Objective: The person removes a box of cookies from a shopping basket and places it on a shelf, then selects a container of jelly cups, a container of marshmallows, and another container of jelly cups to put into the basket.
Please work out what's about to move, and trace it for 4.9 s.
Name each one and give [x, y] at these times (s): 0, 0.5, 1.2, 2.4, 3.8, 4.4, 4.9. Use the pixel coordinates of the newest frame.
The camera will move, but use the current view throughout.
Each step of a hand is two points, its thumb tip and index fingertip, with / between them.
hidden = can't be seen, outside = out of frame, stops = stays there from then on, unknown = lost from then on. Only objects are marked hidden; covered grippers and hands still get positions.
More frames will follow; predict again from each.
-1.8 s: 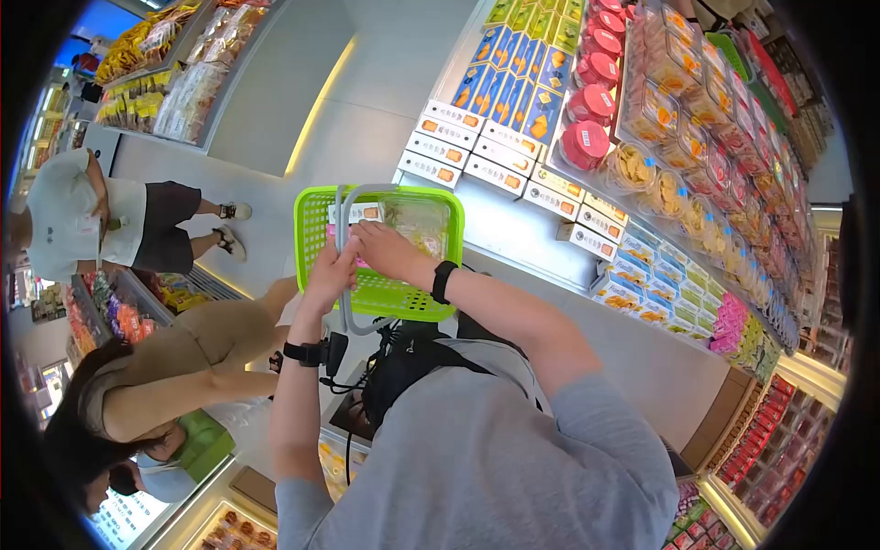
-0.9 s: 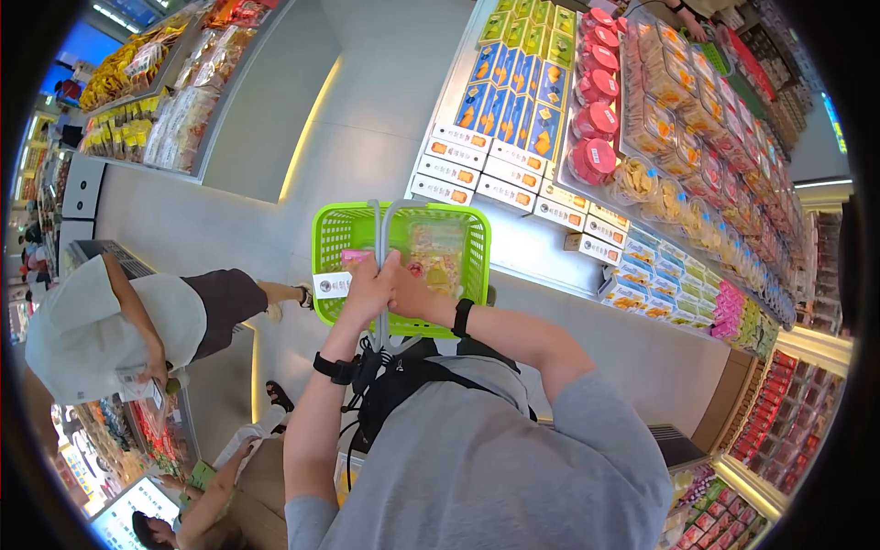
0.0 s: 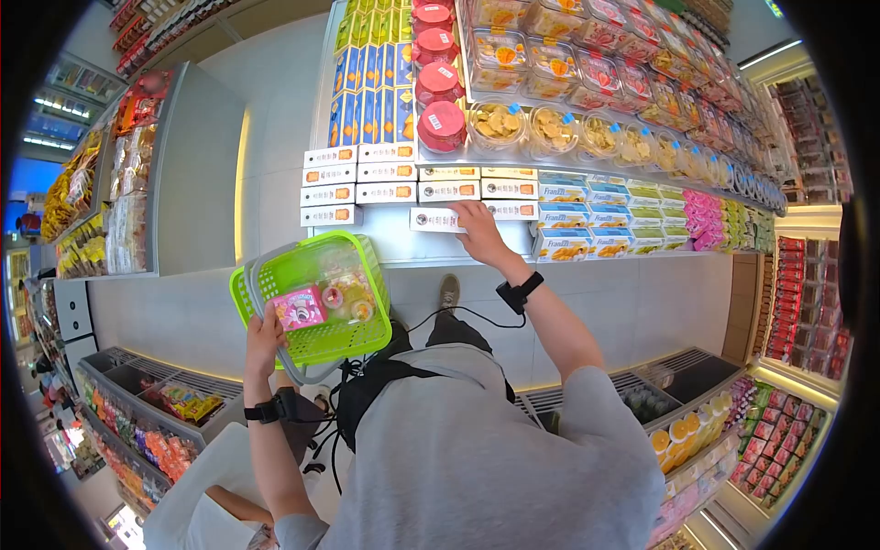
green shopping basket: [311, 302] [316, 299] [303, 306] [273, 316] stops
clear plastic jelly tray: [340, 268] [340, 268] [335, 263] [361, 259] stops
clear plastic container lid: [348, 298] [348, 298] [346, 299] [368, 293] [357, 294] stops
right hand: [461, 236]/[451, 207] [468, 221]/[461, 206] [346, 288]/[337, 272] [358, 281]/[361, 277] [322, 297]/[320, 292] [335, 315]/[331, 305] [336, 296]/[341, 294]

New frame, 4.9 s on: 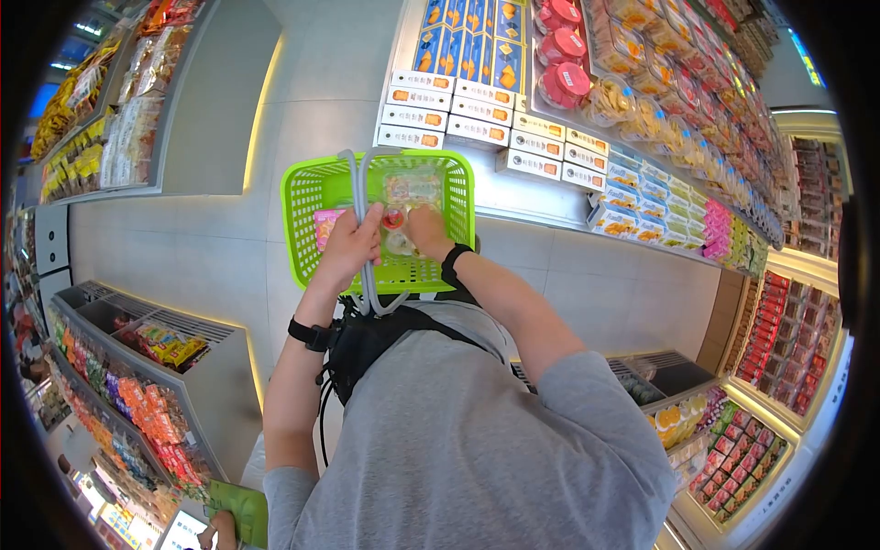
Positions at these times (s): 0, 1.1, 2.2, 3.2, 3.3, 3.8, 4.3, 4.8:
green shopping basket: [380, 223] [379, 235] [468, 323] [486, 326] [485, 326] [459, 322] [427, 322] [436, 315]
clear plastic jelly tray: [414, 191] [416, 202] [448, 248] [447, 244] [448, 247] [427, 242] [430, 245] [449, 245]
clear plastic container lid: [408, 231] [406, 246] [449, 293] [457, 291] [458, 296] [453, 298] [452, 310] [462, 313]
red jelly cup: [393, 219] [393, 235] [437, 294] [446, 291] [448, 295] [436, 299] [438, 311] [446, 314]
orange jelly cup: hidden [416, 262] [462, 304] [468, 303] [469, 308] [466, 309] [471, 322] [481, 323]
white jelly cup: [397, 243] [395, 259] [439, 310] [447, 307] [449, 311] [443, 317] [447, 331] [457, 334]
left hand: [381, 206]/[377, 224] [384, 223]/[377, 241] [463, 311]/[457, 329] [476, 317]/[473, 332] [475, 318]/[471, 333] [435, 310]/[436, 324] [394, 310]/[408, 323] [401, 304]/[415, 318]
right hand: [410, 225]/[415, 224] [406, 236]/[408, 230] [467, 276]/[472, 272] [473, 266]/[466, 266] [477, 272]/[471, 274] [470, 274]/[464, 273] [474, 282]/[468, 283] [482, 284]/[477, 288]

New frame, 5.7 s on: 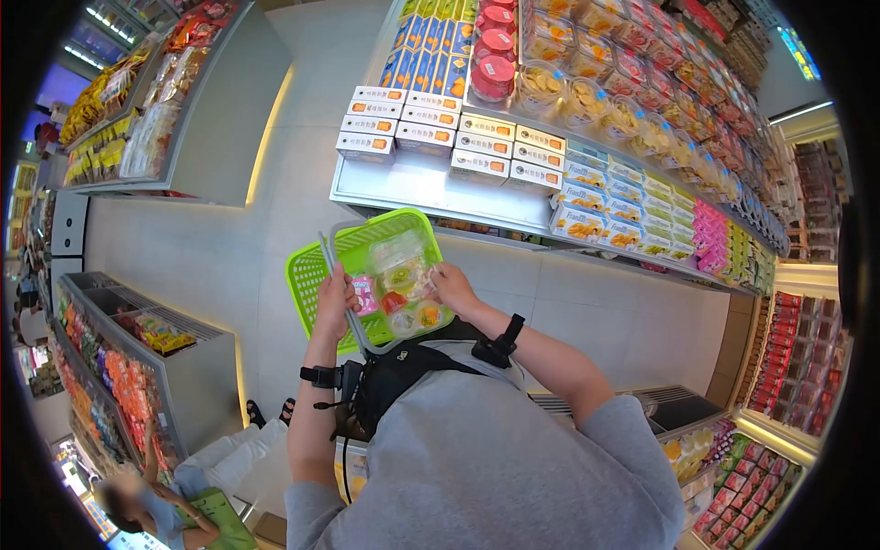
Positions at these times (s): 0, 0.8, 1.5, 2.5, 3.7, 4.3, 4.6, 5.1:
green shopping basket: [367, 282] [373, 280] [403, 271] [404, 260] [373, 240] stops
clear plastic jelly tray: [397, 252] [426, 254] [463, 241] [433, 252] [380, 89] [382, 81] [388, 70] [388, 67]
clear plastic container lid: [411, 302] [437, 294] [454, 279] [425, 288] [366, 129] [362, 114] stops
green jelly cup: [404, 279] [433, 268] [471, 265] [433, 276] [372, 116] [375, 101] [379, 104] [382, 83]
red jelly cup: [393, 301] [420, 292] [436, 266] [411, 275] [355, 115] [363, 110] stops
orange jelly cup: [429, 315] [457, 308] [459, 284] [432, 294] [364, 130] [373, 121] hidden hidden
white jelly cup: [403, 323] [428, 315] [434, 284] [410, 293] [346, 132] [354, 127] stops
left hand: [339, 262]/[349, 281] [358, 261]/[362, 278] [409, 266]/[402, 273] [398, 262]/[387, 262] [360, 85]/[366, 90] [362, 87]/[362, 88] [368, 77]/[368, 77] [366, 76]/[368, 73]
right hand: [429, 272]/[427, 276] [464, 265]/[457, 271] [484, 264]/[477, 264] [452, 274]/[446, 275] [387, 121]/[386, 127] [389, 111]/[403, 106] [374, 107]/[393, 100] [374, 87]/[398, 76]

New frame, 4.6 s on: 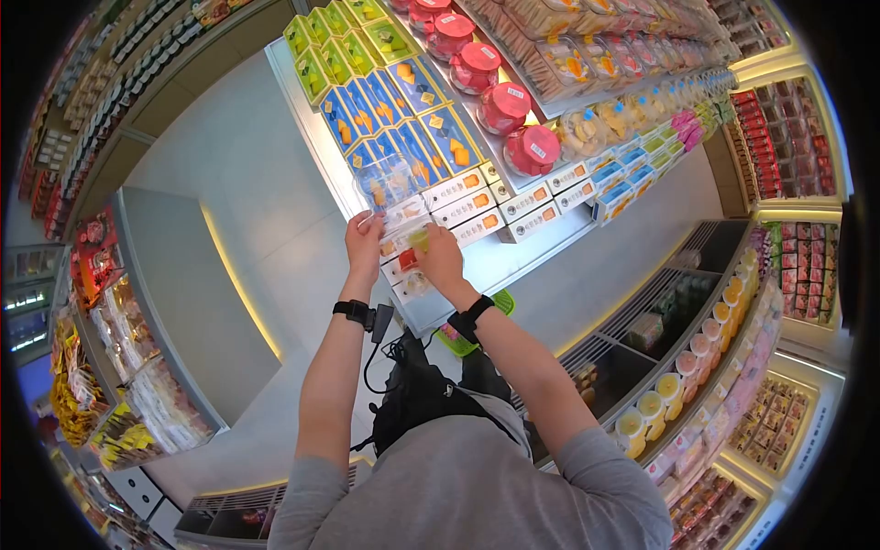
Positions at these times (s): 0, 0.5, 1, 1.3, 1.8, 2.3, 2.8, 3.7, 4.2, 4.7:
green jelly cup: [419, 241] [421, 226] [388, 211] [386, 211] stops
red jelly cup: [408, 258] [408, 258] [408, 258] [408, 258] [408, 258] [408, 258] [407, 255] [410, 202] stops
right hand: [418, 249]/[430, 226] [417, 237]/[432, 207] [384, 218]/[399, 201] [379, 220]/[397, 209] [387, 223]/[392, 206] [440, 276]/[437, 248] [405, 264]/[415, 253] [408, 214]/[416, 188] [408, 205]/[419, 177] [425, 207]/[444, 176]

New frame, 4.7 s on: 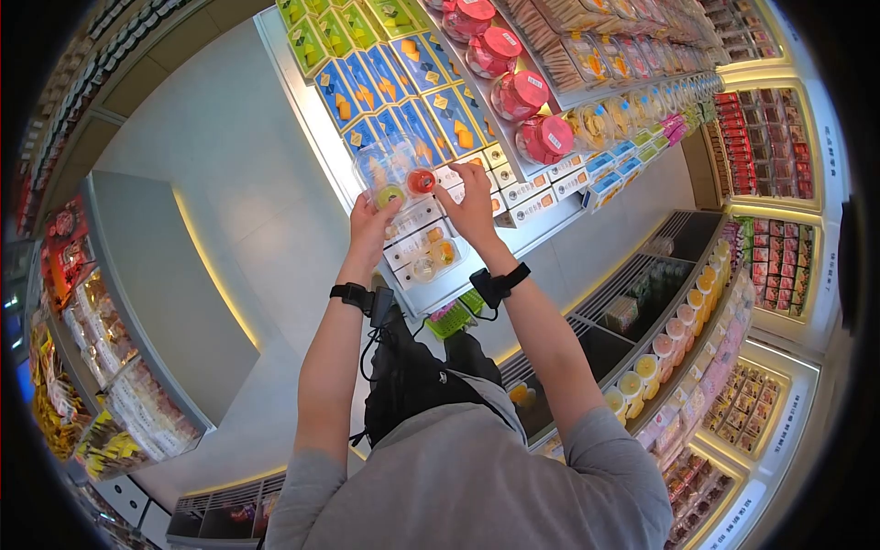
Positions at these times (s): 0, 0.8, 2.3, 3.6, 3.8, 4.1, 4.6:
orange jelly cup: [443, 253] [436, 241] [370, 173] stops
white jelly cup: [424, 268] [424, 268] [424, 268] [424, 268] [428, 261] [433, 250] [454, 212]
left hand: [400, 200]/[387, 189] [400, 203]/[384, 191] [400, 214]/[378, 184] [401, 209]/[367, 173] [400, 204]/[368, 175] stops
right hand: [440, 190]/[461, 160] [443, 252]/[449, 244] [375, 185]/[373, 164] [417, 214]/[423, 196] [428, 265]/[434, 241] [429, 264]/[435, 236] [441, 229]/[454, 194]

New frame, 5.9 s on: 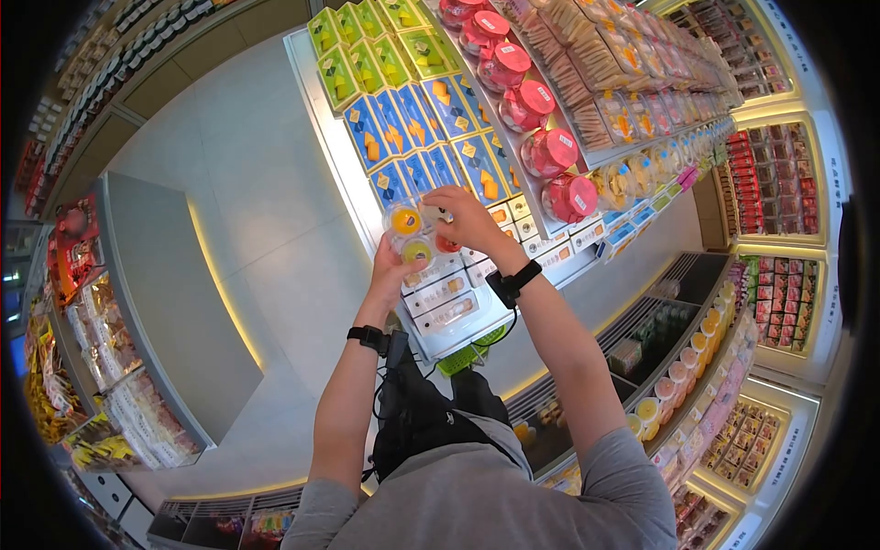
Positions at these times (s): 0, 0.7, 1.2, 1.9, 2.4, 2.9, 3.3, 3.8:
clear plastic jelly tray: [424, 234] [425, 230] [427, 233] [422, 244] [440, 277] [439, 288] [460, 295] [491, 338]
clear plastic container lid: [447, 312] [447, 312] [447, 312] [463, 324] [444, 275] [437, 281] [455, 286] [476, 322]
green jelly cup: [417, 253] [416, 253] [417, 256] [416, 267] [429, 297] [434, 306] [444, 315] [468, 359]
red jelly cup: [447, 242] [450, 240] [451, 244] [445, 250] [462, 285] [457, 296] [481, 310] [507, 360]
orange jelly cup: [406, 220] [405, 221] [408, 225] [401, 238] [421, 265] [423, 272] [442, 278] [473, 320]
white jelly cup: [435, 214] [437, 208] [440, 214] [431, 223] [450, 257] [455, 268] [481, 278] [522, 326]
left hand: [429, 264]/[409, 226] [429, 265]/[410, 225] [428, 266]/[412, 230] [425, 271]/[408, 244] [438, 296]/[425, 272] [431, 282]/[427, 274] [454, 301]/[445, 283] [478, 325]/[472, 312]
right hand: [441, 222]/[430, 200] [445, 208]/[445, 197] [459, 215]/[466, 198] [495, 331]/[492, 326] [466, 263]/[481, 235] [450, 275]/[473, 253] [478, 285]/[474, 268] [510, 344]/[509, 314]

